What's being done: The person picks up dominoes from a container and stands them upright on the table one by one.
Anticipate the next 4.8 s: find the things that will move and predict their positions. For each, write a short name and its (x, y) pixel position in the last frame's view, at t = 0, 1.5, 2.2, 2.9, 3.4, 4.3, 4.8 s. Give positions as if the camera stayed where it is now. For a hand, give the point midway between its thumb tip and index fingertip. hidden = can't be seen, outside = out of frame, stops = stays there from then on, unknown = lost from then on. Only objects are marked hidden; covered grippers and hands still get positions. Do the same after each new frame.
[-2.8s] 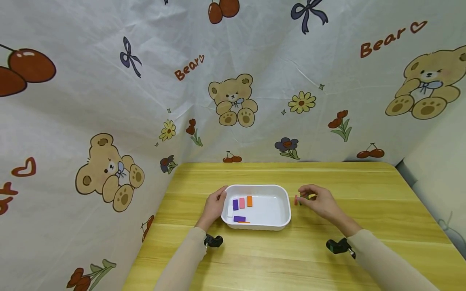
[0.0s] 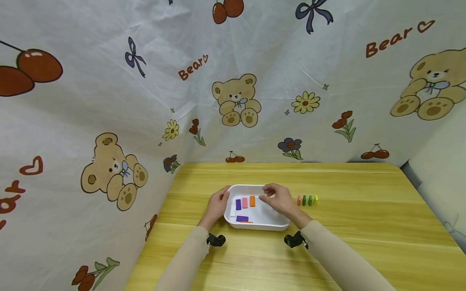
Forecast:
right hand: (264, 194) (254, 201) (253, 203) (255, 203) (257, 204) (259, 204) (258, 200)

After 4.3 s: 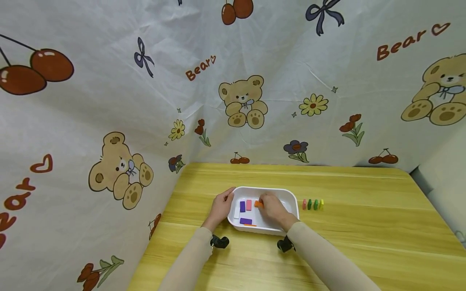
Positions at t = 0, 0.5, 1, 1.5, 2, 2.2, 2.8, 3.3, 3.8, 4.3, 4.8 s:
orange domino: (258, 205) (260, 200) (259, 202) (259, 202) (262, 201) (263, 201) (271, 199) (279, 197) (286, 194) (296, 194) (307, 194)
right hand: (263, 206) (263, 202) (262, 204) (261, 206) (265, 207) (266, 206) (273, 205) (281, 202) (288, 198) (298, 198) (309, 196)

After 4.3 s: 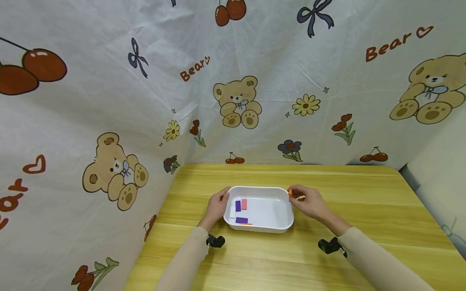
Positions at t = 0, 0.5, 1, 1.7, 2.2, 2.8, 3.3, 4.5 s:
orange domino: (291, 192) (301, 192) (313, 191) (323, 192) (324, 195) (323, 200) stops
right hand: (292, 196) (303, 194) (314, 192) (325, 194) (326, 197) (326, 202) stops

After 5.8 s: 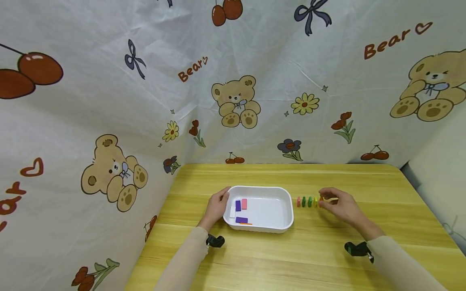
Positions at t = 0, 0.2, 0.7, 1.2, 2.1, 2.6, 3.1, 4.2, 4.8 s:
right hand: (323, 198) (321, 198) (310, 199) (298, 199) (279, 201) (272, 201) (263, 205) (248, 209) (244, 217)

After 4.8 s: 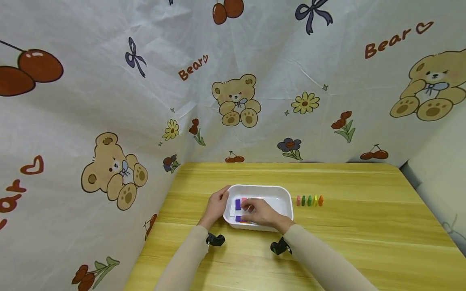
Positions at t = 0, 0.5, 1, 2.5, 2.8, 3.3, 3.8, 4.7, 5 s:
purple domino: (239, 218) (239, 218) (239, 218) (242, 215) (242, 215) (243, 214) (245, 213) (248, 210) (248, 208)

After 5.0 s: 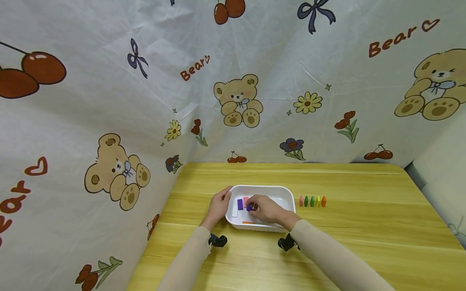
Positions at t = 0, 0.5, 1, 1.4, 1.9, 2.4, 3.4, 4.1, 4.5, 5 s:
purple domino: (250, 209) (253, 206) (259, 205) (267, 201) (278, 198) (289, 196) (302, 200) (302, 207) (302, 209) (302, 210)
right hand: (251, 212) (254, 209) (259, 208) (268, 205) (278, 202) (291, 199) (303, 202) (304, 209) (304, 211) (304, 213)

